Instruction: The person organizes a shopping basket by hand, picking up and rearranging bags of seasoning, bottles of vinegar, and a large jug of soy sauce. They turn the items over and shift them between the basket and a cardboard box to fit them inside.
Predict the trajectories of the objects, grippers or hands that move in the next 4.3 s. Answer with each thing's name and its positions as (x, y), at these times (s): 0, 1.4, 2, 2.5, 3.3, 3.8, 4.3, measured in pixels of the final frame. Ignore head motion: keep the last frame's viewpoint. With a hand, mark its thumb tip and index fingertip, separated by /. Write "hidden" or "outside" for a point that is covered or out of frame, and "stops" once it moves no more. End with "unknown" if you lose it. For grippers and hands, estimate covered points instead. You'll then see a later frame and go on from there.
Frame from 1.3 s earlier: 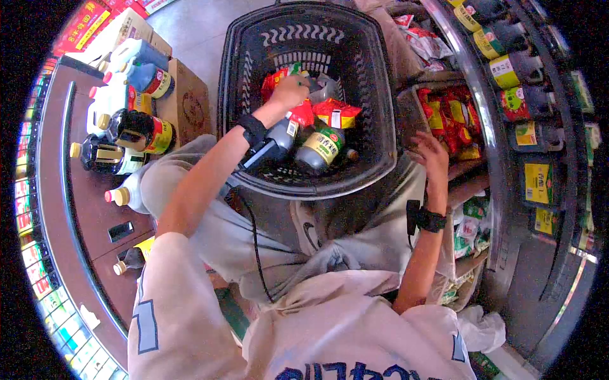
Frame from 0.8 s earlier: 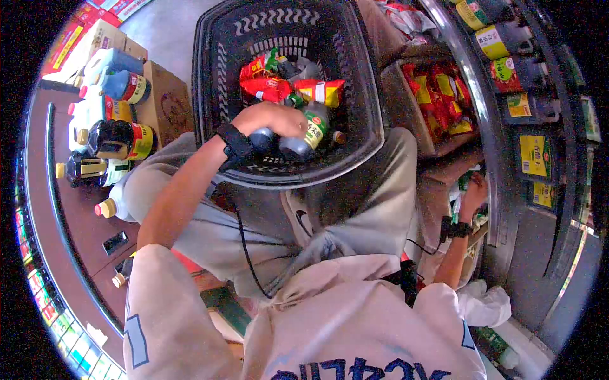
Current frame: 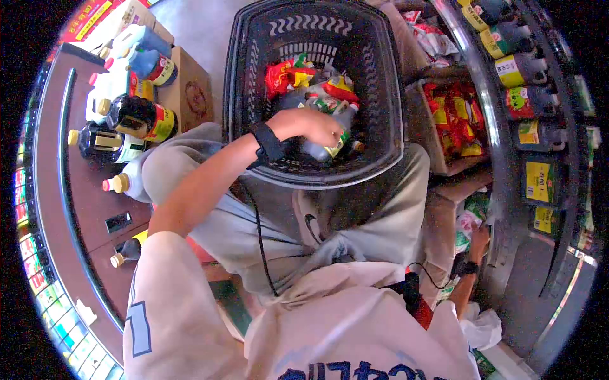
green and white seasoning bag: (468, 226) (394, 106) (350, 92) (377, 119) (354, 93) (379, 103) (357, 82)
left hand: (332, 146)/(327, 144) (377, 105)/(373, 80) (359, 84)/(356, 77) (377, 90)/(373, 87) (351, 73)/(359, 83) (367, 81)/(347, 58) (370, 91)/(363, 75)
right hand: (478, 224)/(481, 226) (401, 113)/(395, 105) (333, 127)/(350, 93) (392, 118)/(387, 107) (403, 108)/(389, 99) (378, 111)/(378, 102) (337, 124)/(355, 94)

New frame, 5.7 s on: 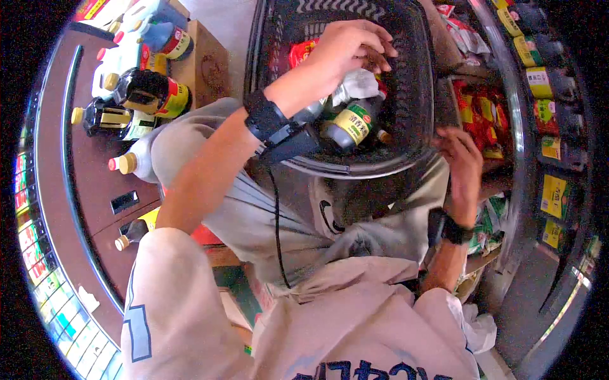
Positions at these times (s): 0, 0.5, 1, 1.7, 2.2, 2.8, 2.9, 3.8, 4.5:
green checked and white seasoning bag: hidden hidden hidden (490, 235) (453, 159) (419, 108) (426, 108) (414, 84) (406, 65)
left hand: (378, 57)/(388, 52) (384, 53)/(393, 54) (385, 56)/(394, 57) (394, 84)/(400, 90) (430, 201)/(447, 169) (425, 98)/(419, 115) (418, 93)/(411, 97) (431, 81)/(422, 84) (436, 109)/(424, 83)
right hand: (453, 138)/(447, 129) (492, 220)/(494, 211) (482, 209)/(487, 204) (504, 246)/(505, 246) (485, 149)/(477, 138) (433, 109)/(418, 99) (438, 106)/(428, 97) (449, 104)/(430, 83) (414, 129)/(419, 79)

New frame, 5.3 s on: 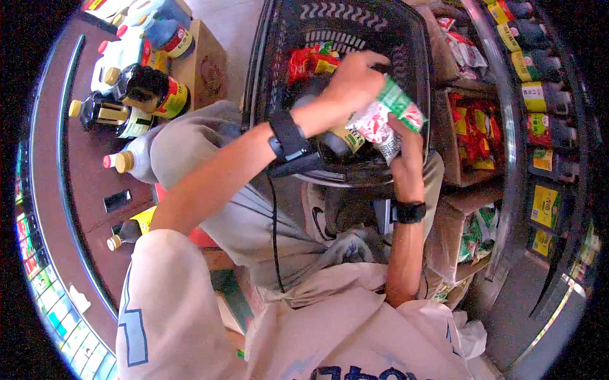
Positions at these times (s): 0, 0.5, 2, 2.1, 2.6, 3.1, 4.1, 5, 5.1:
green checked and white seasoning bag: (388, 116) (353, 52) stops
green checked and white seasoning bag: hidden hidden (474, 236) (474, 239) (491, 226) (424, 128) (469, 126) (387, 114) (392, 106)
left hand: (380, 78)/(385, 67) (364, 45)/(376, 45) (368, 53)/(378, 57) (371, 55)/(381, 58) (403, 106)/(408, 105) (427, 127)/(428, 109) (438, 134)/(427, 86) (410, 98)/(404, 67) (411, 93)/(392, 58)
right hand: (392, 117)/(392, 107) (379, 107)/(378, 93) (477, 247)/(484, 241) (477, 253)/(483, 243) (504, 239)/(507, 239) (459, 111)/(453, 109) (457, 127)/(472, 120) (411, 118)/(409, 106) (415, 117)/(415, 107)

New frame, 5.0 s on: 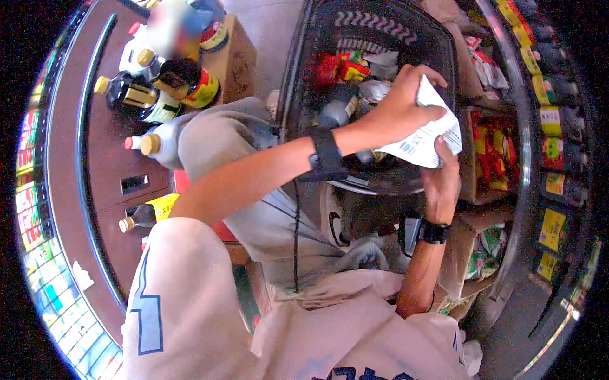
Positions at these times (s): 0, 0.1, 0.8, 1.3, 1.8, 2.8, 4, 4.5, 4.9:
green checked and white seasoning bag: (425, 128) (436, 123) (408, 99) (413, 130) (374, 78) (340, 75) stops
vinegar jug with yellow-green label and red cap: (562, 188) (562, 188) (562, 188) (562, 188) (562, 188) (562, 189) (470, 192) (435, 121) (392, 121)
left hand: (441, 114)/(438, 85) (442, 110)/(427, 75) (418, 84)/(417, 99) (423, 115)/(424, 122) (373, 69)/(368, 57) (398, 85)/(402, 81) (438, 220)/(469, 166) (449, 94)/(452, 111) (420, 93)/(406, 95)
right hand: (439, 134)/(437, 122) (443, 133)/(442, 123) (425, 140)/(427, 116) (427, 137)/(421, 124) (415, 113)/(417, 92) (574, 200)/(573, 193) (504, 176)/(496, 180) (470, 120)/(444, 109) (415, 97)/(399, 90)

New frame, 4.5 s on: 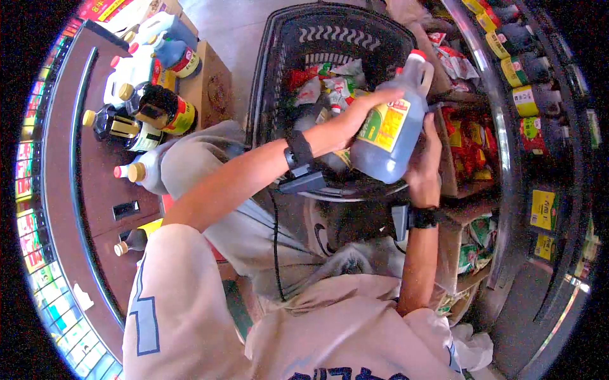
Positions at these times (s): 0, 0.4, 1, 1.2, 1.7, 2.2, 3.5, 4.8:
vinegar jug with yellow-green label and red cap: (391, 122) (355, 129) (335, 124) (334, 122) (334, 118) (334, 115) (343, 110) (343, 110)
large soy sauce jug with red and green label: (540, 135) (540, 135) (540, 135) (540, 135) (540, 132) (542, 148) (394, 125) (326, 143)
left hand: (399, 93)/(408, 109) (379, 97)/(369, 101) (340, 134)/(336, 125) (337, 136)/(341, 118) (334, 135)/(332, 130) (341, 132)/(340, 126) (403, 89)/(409, 97) (351, 153)/(378, 126)
right hand: (430, 115)/(405, 109) (372, 102)/(358, 98) (338, 137)/(332, 132) (397, 139)/(381, 132) (558, 146)/(556, 144) (540, 173)/(545, 165) (439, 128)/(401, 110) (366, 135)/(367, 131)

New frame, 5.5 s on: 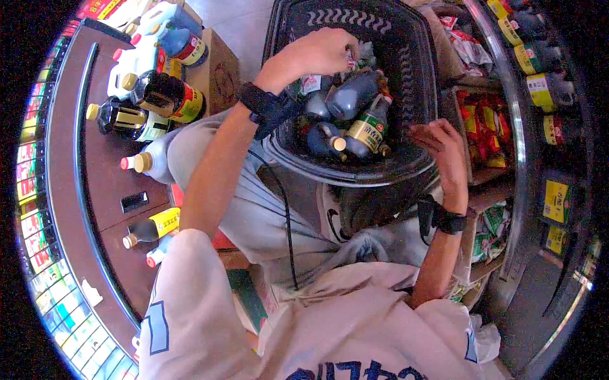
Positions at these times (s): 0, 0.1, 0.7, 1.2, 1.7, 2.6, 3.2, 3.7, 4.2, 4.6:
large soy sauce jug with red and green label: (325, 140) (325, 140) (327, 140) (331, 138) (331, 131) (329, 127) (330, 133) stops
red and yellow seasoning packet: hidden hidden hidden hidden hidden hidden hidden (487, 138) (481, 124) (483, 126)
left hand: (345, 64)/(352, 58) (343, 68)/(352, 63) (337, 148)/(346, 134) (341, 148)/(343, 139) (344, 121)/(343, 113) (336, 117)/(334, 107) (346, 139)/(343, 129) (348, 126)/(344, 123) (351, 123)/(348, 120) (364, 115)/(363, 114)
right hand: (434, 125)/(429, 128) (445, 131)/(441, 133) (443, 145)/(443, 149) (437, 147)/(439, 151) (434, 148)/(439, 150) (434, 146)/(439, 149) (436, 148)/(441, 153) (479, 144)/(480, 139) (479, 130)/(479, 126) (504, 131)/(505, 125)

